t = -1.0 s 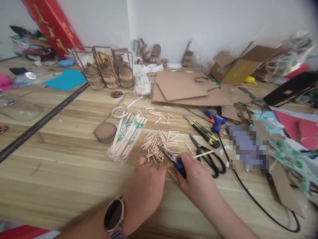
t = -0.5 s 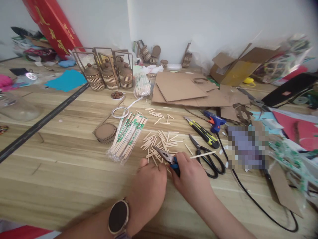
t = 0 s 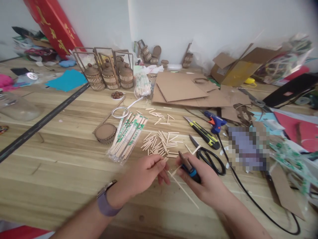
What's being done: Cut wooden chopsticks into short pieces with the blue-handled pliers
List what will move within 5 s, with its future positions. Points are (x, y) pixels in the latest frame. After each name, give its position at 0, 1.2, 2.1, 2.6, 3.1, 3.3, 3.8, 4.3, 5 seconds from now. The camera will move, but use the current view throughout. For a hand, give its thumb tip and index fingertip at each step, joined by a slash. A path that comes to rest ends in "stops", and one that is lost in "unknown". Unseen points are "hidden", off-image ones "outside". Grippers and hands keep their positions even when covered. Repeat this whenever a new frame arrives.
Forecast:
blue-handled pliers: (189, 169) (168, 171) (194, 184) (188, 183) (188, 184) (188, 184) (187, 183) (187, 182) (184, 177)
long wooden chopstick: (186, 160) (166, 146) (178, 151) (184, 160) (185, 160) (185, 160) (187, 161) (186, 157) (185, 155)
small bunch of short chopstick pieces: hidden hidden (169, 167) (173, 176) (173, 176) (173, 176) (174, 177) (173, 174) (171, 170)
left hand: (168, 159)/(167, 172) (170, 168)/(171, 168) (177, 169)/(177, 179) (181, 179)/(178, 190) (182, 179)/(177, 192) (182, 180)/(178, 192) (180, 180)/(179, 193) (177, 174)/(175, 189) (175, 170)/(173, 185)
right hand: (177, 169)/(175, 168) (165, 172)/(165, 152) (193, 198)/(188, 196) (184, 196)/(180, 194) (181, 196)/(182, 198) (182, 197)/(181, 198) (181, 191)/(181, 196) (181, 194)/(179, 192) (178, 185)/(177, 186)

